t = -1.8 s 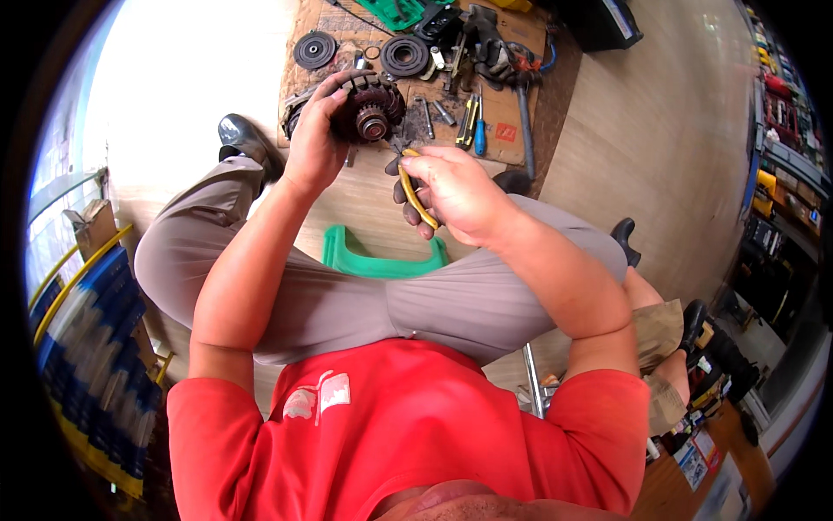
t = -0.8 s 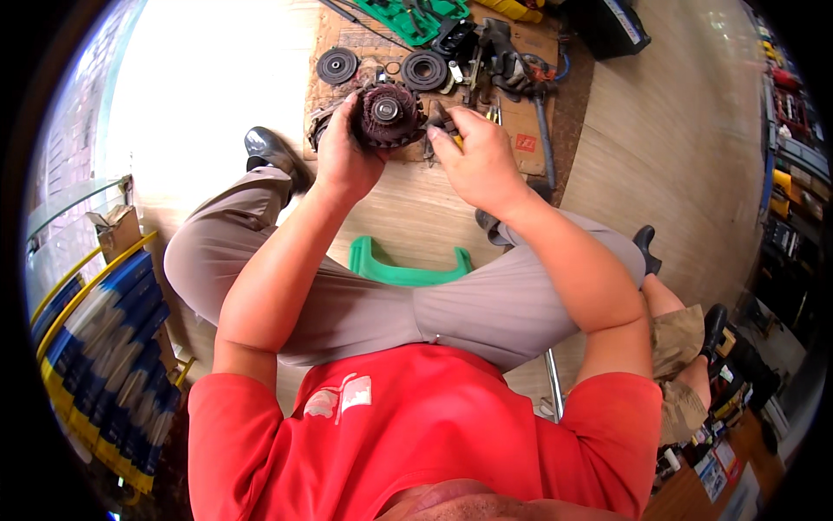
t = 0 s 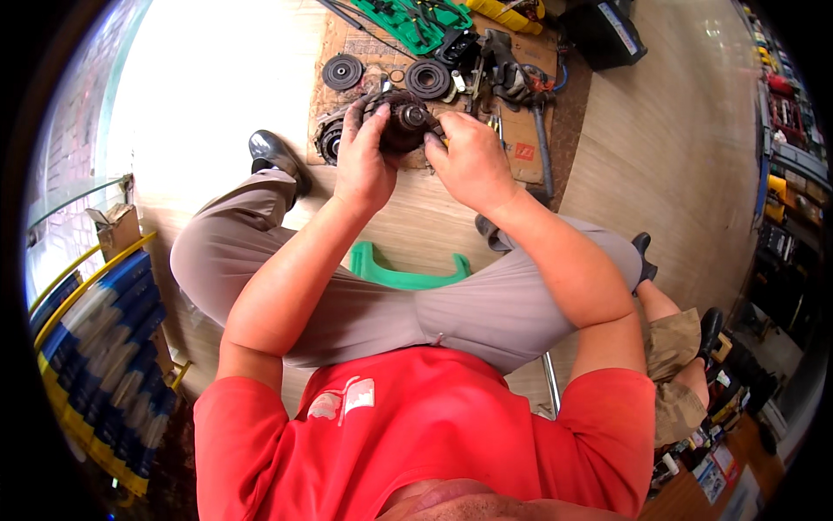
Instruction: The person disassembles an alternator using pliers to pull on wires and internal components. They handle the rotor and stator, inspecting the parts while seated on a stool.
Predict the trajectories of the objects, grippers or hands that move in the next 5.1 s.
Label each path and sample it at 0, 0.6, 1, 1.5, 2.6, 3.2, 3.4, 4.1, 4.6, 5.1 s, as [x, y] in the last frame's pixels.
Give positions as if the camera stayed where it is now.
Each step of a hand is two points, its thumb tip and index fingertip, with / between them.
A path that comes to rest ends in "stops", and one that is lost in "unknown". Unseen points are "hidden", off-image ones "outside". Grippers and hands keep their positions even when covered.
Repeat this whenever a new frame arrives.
alternator rotor with copper windings: [401, 122] [387, 117] [378, 113] [369, 123] [335, 97] [341, 118] [346, 117] [355, 108] [392, 95] [387, 104]
yellow-handled pliers: [440, 133] [437, 135] [428, 148] [493, 108] [551, 109] [496, 155] [491, 141] [505, 159] [505, 159] hidden
black and yellow utility knife: [493, 124] [493, 124] [493, 124] [493, 124] [493, 124] [493, 124] [474, 144] [461, 376] [563, 259] [611, 291]
left hand: [378, 111]/[381, 94] [357, 103]/[387, 88] [343, 98]/[378, 85] [339, 101]/[386, 84] [298, 87]/[331, 73] [310, 105]/[327, 93] [317, 105]/[333, 93] [322, 92]/[351, 76] [370, 73]/[392, 61] [355, 79]/[385, 69]
right hand: [428, 141]/[439, 132] [418, 142]/[426, 118] [423, 159]/[429, 144] [480, 113]/[494, 103] [517, 112]/[516, 109] [486, 171]/[495, 167] [476, 158]/[490, 151] [403, 171]/[405, 146] [421, 109]/[408, 115] [441, 106]/[433, 101]

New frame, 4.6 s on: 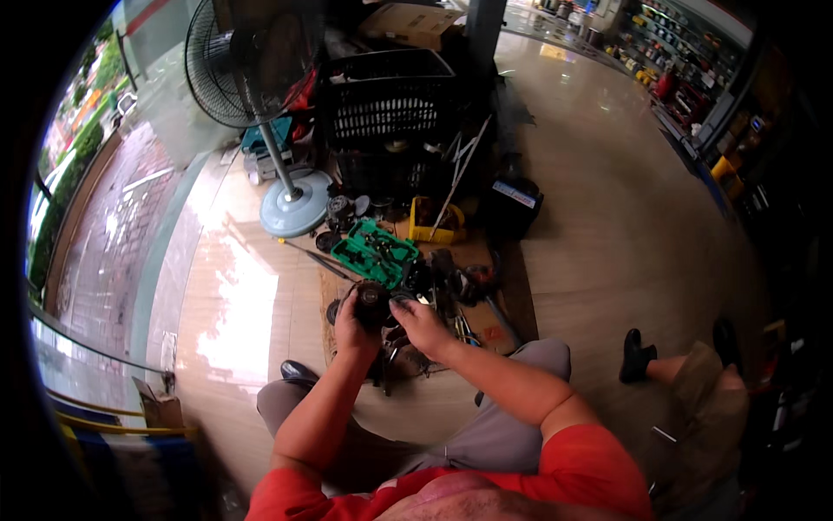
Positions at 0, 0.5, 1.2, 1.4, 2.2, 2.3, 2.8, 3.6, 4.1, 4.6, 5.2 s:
alternator rotor with copper windings: [371, 303] [369, 309] [336, 306] [333, 311] [346, 318] [353, 320] [354, 320] [339, 313] [348, 306] [345, 286] [342, 261]
black and yellow utility knife: [404, 301] [378, 280] [334, 293] [332, 296] [329, 323] [330, 323] [327, 329] hidden hidden hidden hidden
left hand: [355, 292]/[366, 283] [347, 296]/[363, 288] [313, 300]/[330, 287] [309, 303]/[324, 291] [327, 308]/[336, 300] [331, 310]/[343, 301] [337, 310]/[344, 303] [327, 304]/[344, 295] [335, 304]/[355, 295] [350, 244]/[372, 241] [323, 250]/[343, 241]
right hand: [389, 307]/[384, 314] [398, 301]/[394, 300] [401, 306]/[392, 302] [402, 303]/[391, 300] [391, 321]/[389, 309] [390, 321]/[388, 308] [394, 327]/[395, 313] [405, 343]/[412, 329] [406, 341]/[413, 331] [413, 271]/[420, 265] [429, 256]/[436, 253]

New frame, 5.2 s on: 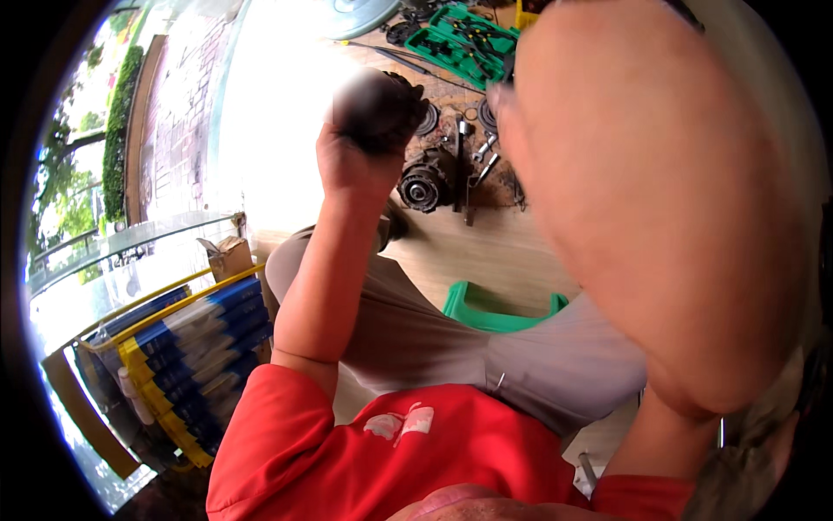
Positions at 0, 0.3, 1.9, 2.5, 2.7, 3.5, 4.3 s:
alternator rotor with copper windings: [377, 109] [377, 120] [425, 98] [413, 118] [408, 122] [431, 159] [399, 145]
left hand: [344, 99]/[376, 78] [343, 112]/[372, 91] [387, 83]/[404, 73] [372, 107]/[389, 89] [369, 122]/[388, 98] [411, 141]/[417, 125] [366, 130]/[379, 115]
right hand: [480, 197]/[506, 185] [619, 105]/[638, 104] unknown

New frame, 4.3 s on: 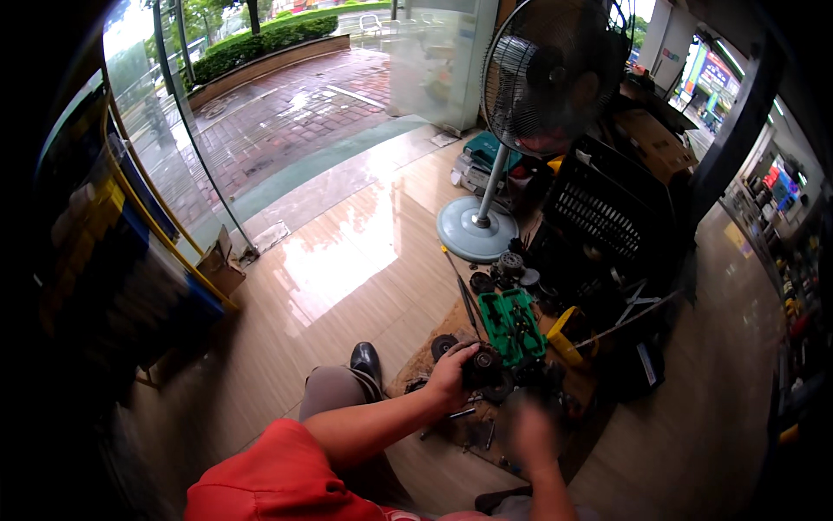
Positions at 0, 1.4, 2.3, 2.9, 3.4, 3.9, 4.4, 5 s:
alternator rotor with copper windings: [482, 369] [501, 397] [496, 400] [498, 400] [494, 403] [497, 403] [498, 405] [499, 411]
left hand: [475, 346]/[483, 343] [502, 376]/[512, 374] [502, 385]/[510, 380] [505, 384]/[512, 381] [503, 388]/[509, 384] stops

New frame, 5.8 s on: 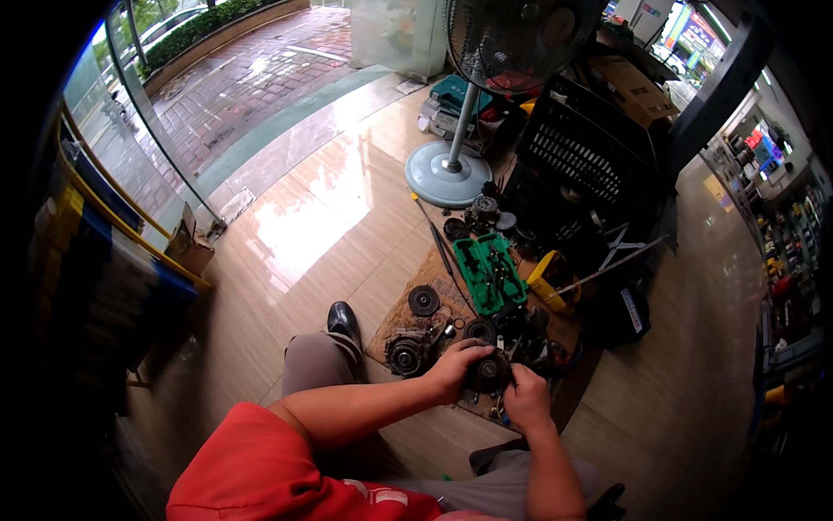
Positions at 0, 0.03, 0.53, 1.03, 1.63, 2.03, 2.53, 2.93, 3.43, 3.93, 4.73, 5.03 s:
alternator rotor with copper windings: [488, 371] [488, 371] [490, 374] [475, 339] [478, 341] [481, 342] [480, 345] [481, 344] [471, 324] [454, 301] [440, 284] [435, 282]
black and yellow utility knife: [512, 375] [512, 375] [516, 363] [528, 366] [502, 378] [506, 373] [501, 375] [498, 376] [502, 370] [510, 369] [531, 377] [541, 383]
left hand: [489, 347]/[493, 345] [489, 348]/[494, 345] [494, 353]/[499, 352] [474, 317]/[478, 315] [482, 323]/[481, 315] [489, 332]/[484, 318] [486, 334]/[481, 317] [488, 337]/[483, 319] [474, 310]/[471, 297] [451, 285]/[450, 277] [432, 267]/[439, 263] [429, 265]/[431, 257]
right hand: [511, 380]/[507, 366] [512, 380]/[508, 366] [518, 371]/[516, 358] [526, 372]/[522, 360] [494, 383]/[498, 367] [500, 372]/[498, 367] [494, 376]/[494, 373] [491, 378]/[490, 375] [499, 371]/[498, 364] [508, 369]/[508, 362] [528, 380]/[526, 376] [541, 387]/[540, 382]

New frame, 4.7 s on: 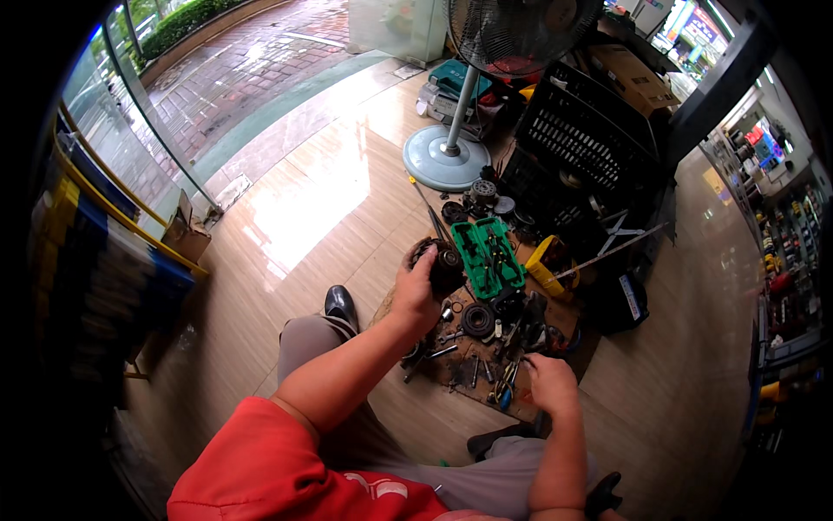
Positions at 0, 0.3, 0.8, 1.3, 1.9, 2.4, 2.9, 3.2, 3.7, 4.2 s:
alternator rotor with copper windings: [439, 266] [433, 263] [430, 262] [431, 265] [432, 267] [437, 270] [448, 278] [450, 283] [459, 291] [478, 311]
black and yellow utility knife: [530, 361] [540, 367] [559, 356] [551, 358] [548, 358] [543, 361] [519, 363] [517, 357] [496, 361] [501, 354]
left hand: [430, 248]/[437, 244] [428, 246]/[430, 238] [421, 243]/[428, 238] [423, 246]/[430, 242] [423, 248]/[431, 244] [429, 252]/[434, 245] [437, 259]/[448, 254] [440, 264]/[451, 261] [453, 274]/[458, 265] [472, 293]/[481, 284]
right hand: [527, 364]/[525, 360] [540, 371]/[539, 366] [556, 359]/[557, 349] [549, 361]/[550, 350] [546, 363]/[547, 352] [539, 366]/[539, 355] [516, 367]/[514, 355] [515, 363]/[515, 347] [495, 367]/[491, 350] [498, 357]/[498, 345]

